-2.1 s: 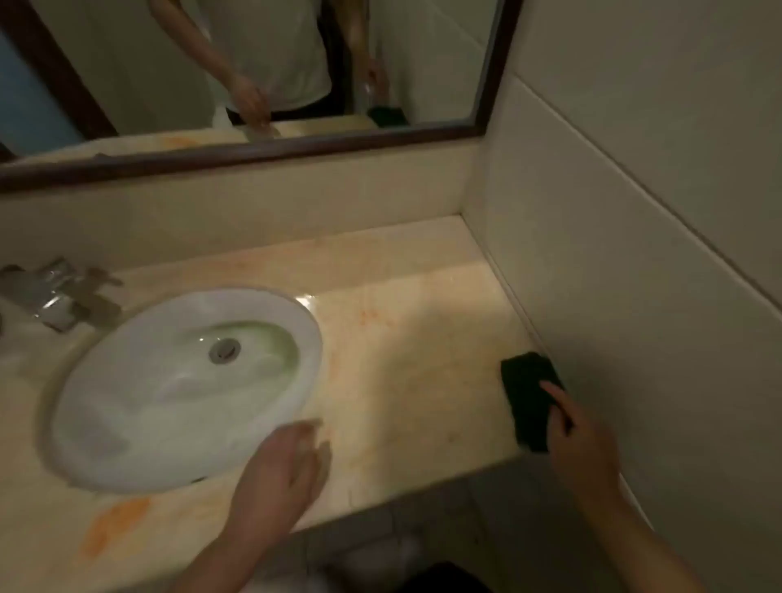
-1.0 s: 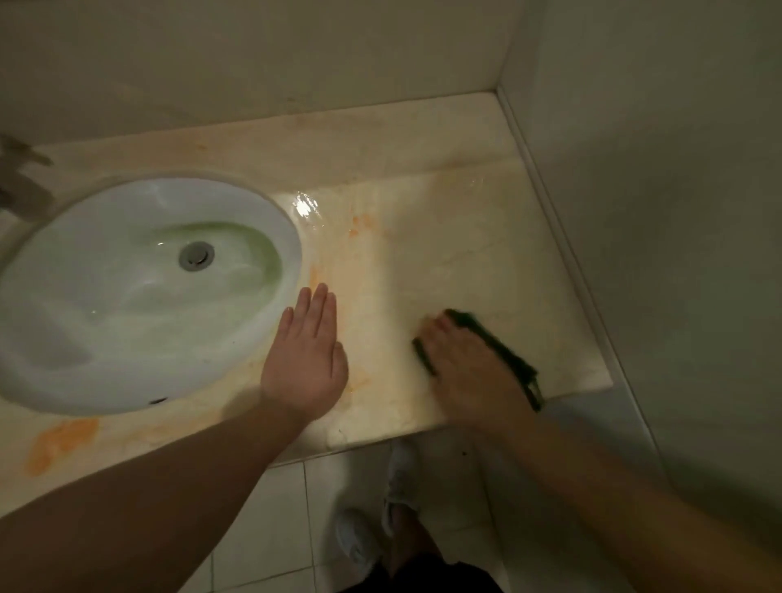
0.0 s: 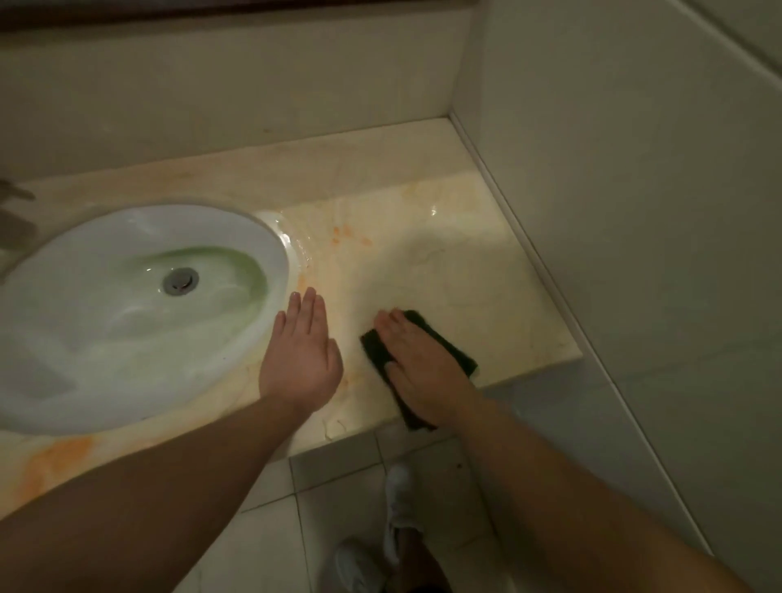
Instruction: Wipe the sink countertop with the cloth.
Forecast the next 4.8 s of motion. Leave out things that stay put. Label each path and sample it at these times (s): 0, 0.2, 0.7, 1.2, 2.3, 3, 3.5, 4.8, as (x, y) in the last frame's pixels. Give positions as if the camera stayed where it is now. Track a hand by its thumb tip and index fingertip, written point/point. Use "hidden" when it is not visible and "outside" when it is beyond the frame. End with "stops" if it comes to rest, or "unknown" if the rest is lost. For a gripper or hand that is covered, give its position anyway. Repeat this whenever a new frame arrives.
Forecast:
dark green cloth: (415, 364) (446, 352) (306, 386) (410, 354) (455, 247) (418, 256) (387, 157) (336, 312)
left hand: (330, 339)/(315, 296) (323, 351)/(306, 304) (225, 383)/(209, 356) (237, 379)/(214, 346) (333, 247)/(304, 219) (315, 224)/(286, 193) (256, 176)/(219, 161) (250, 179)/(217, 161)
right hand: (389, 359)/(384, 317) (412, 344)/(418, 307) (280, 411)/(256, 374) (379, 356)/(378, 319) (431, 255)/(416, 231) (400, 256)/(396, 222) (369, 144)/(373, 132) (318, 324)/(306, 297)

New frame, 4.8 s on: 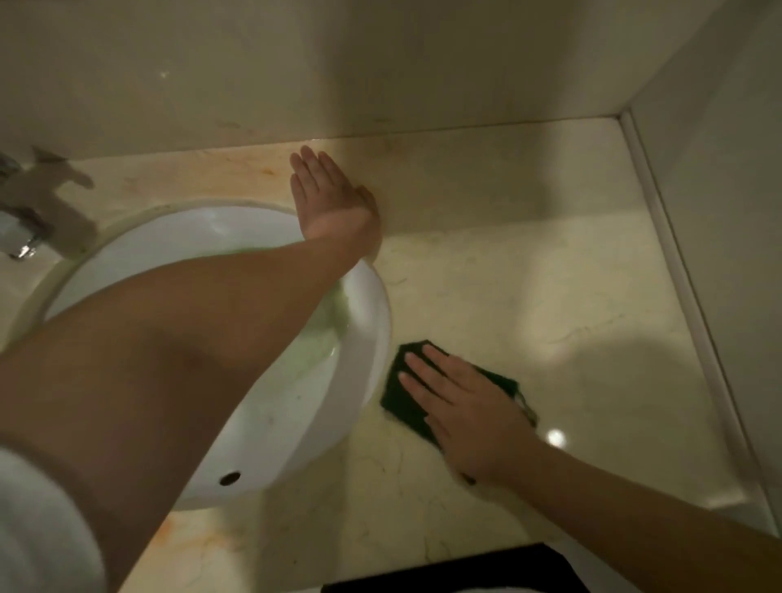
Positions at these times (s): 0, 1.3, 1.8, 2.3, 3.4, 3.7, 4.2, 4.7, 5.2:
dark green cloth: (450, 403) (435, 179) (419, 180) (286, 191) (280, 190) (137, 206) (229, 185) (282, 190) (313, 184)
left hand: (352, 188)/(313, 156) (387, 195)/(361, 148) (447, 178)/(429, 136) (307, 195)/(296, 151) (302, 181)/(260, 149) (164, 199)/(119, 178) (258, 176)/(220, 149) (296, 184)/(278, 144) (344, 177)/(312, 139)
right hand: (426, 415)/(412, 370) (460, 150)/(462, 121) (464, 184)/(481, 147) (353, 184)/(393, 156) (379, 176)/(410, 140) (376, 179)/(409, 145) (375, 179)/(408, 146) (425, 183)/(438, 147) (437, 186)/(457, 144)

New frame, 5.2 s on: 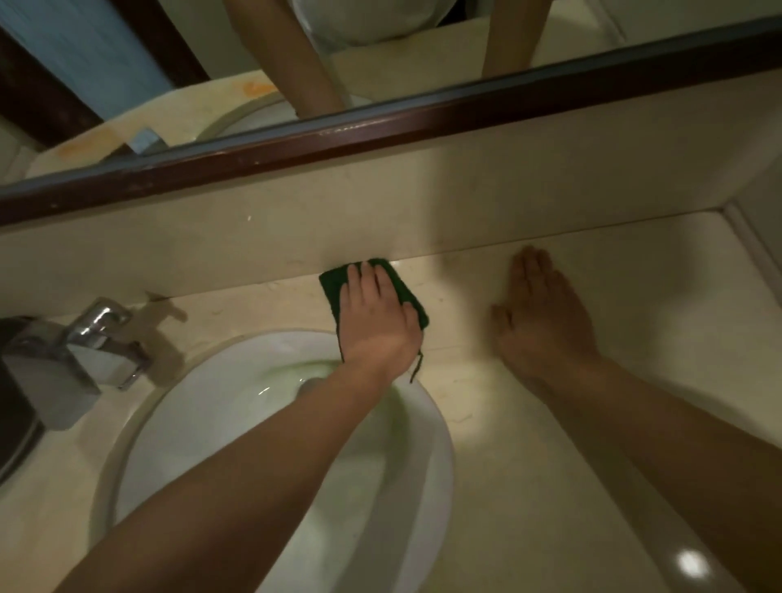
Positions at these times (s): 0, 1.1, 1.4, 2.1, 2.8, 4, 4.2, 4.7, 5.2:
dark green cloth: (373, 308) (455, 293) (528, 377) (574, 392) (603, 486) outside outside outside outside
left hand: (403, 301)/(372, 264) (490, 308)/(495, 257) (554, 416)/(577, 360) (626, 424)/(620, 352) outside/(485, 527) outside outside outside outside
right hand: (502, 305)/(522, 256) (565, 289)/(585, 249) (639, 328)/(646, 285) (657, 320)/(642, 286) (576, 477)/(606, 410) outside outside outside/(525, 568) outside

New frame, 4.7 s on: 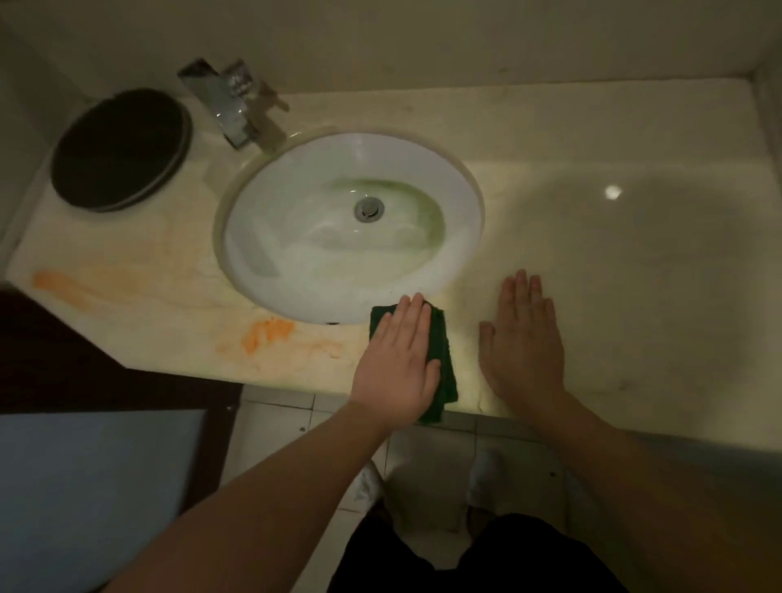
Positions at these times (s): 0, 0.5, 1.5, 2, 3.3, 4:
dark green cloth: (412, 361) (281, 354) (199, 325) (211, 339) (37, 283) (110, 303)
left hand: (435, 357)/(425, 305) (301, 350)/(298, 301) (217, 320)/(215, 273) (237, 339)/(219, 290) (54, 271)/(24, 246) (132, 298)/(123, 255)
right hand: (487, 322)/(515, 280) (370, 327)/(413, 294) (292, 324)/(336, 295) (283, 326)/(327, 294) (171, 295)/(196, 252) (170, 292)/(192, 252)

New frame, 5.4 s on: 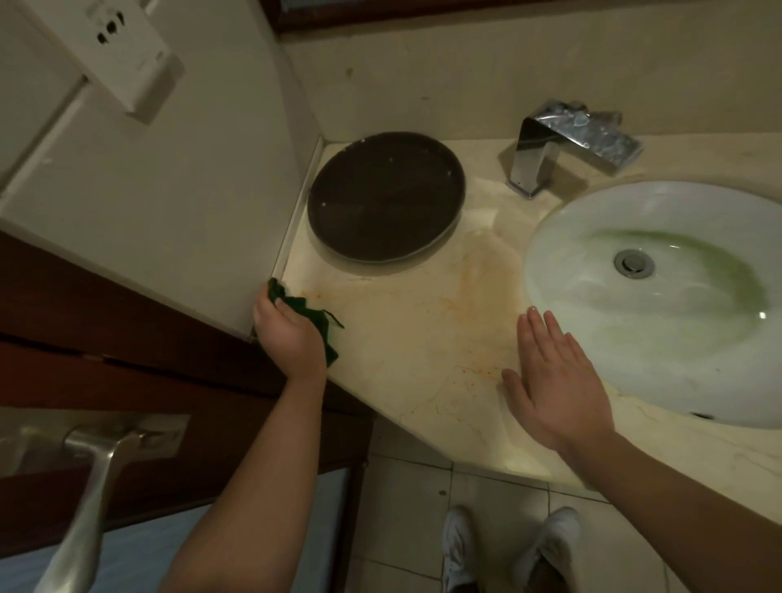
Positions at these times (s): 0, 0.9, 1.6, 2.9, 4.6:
dark green cloth: (299, 323) (443, 345) (385, 337) (465, 359) (560, 348)
left hand: (273, 301)/(268, 286) (478, 329)/(465, 292) (377, 335)/(378, 299) (398, 318)/(363, 291) (514, 311)/(512, 314)
right hand: (510, 366)/(529, 315) (518, 367)/(529, 316) (517, 364)/(530, 313) (431, 356)/(438, 311) (597, 301)/(539, 330)

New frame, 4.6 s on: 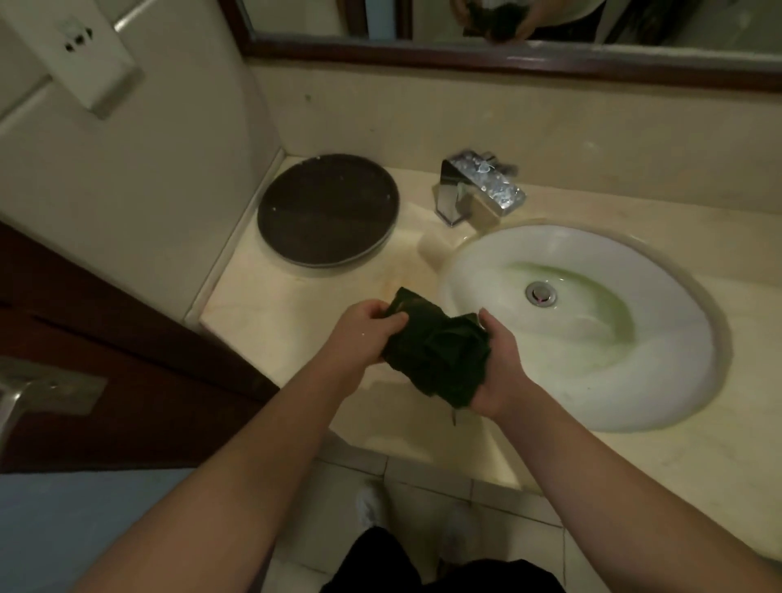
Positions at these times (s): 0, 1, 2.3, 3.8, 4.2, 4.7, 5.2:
dark green cloth: (437, 348) (382, 323) (329, 303) (370, 292) (422, 257) (369, 327) (267, 328)
left hand: (403, 313)/(405, 318) (373, 288)/(383, 282) (245, 277)/(251, 271) (389, 292)/(374, 262) (440, 267)/(430, 234) (378, 338)/(378, 299) (285, 331)/(262, 300)
right hand: (471, 313)/(425, 333) (398, 307)/(388, 313) (341, 327)/(316, 296) (440, 365)/(441, 333) (442, 366)/(441, 335) (446, 370)/(443, 338) (443, 364)/(439, 330)

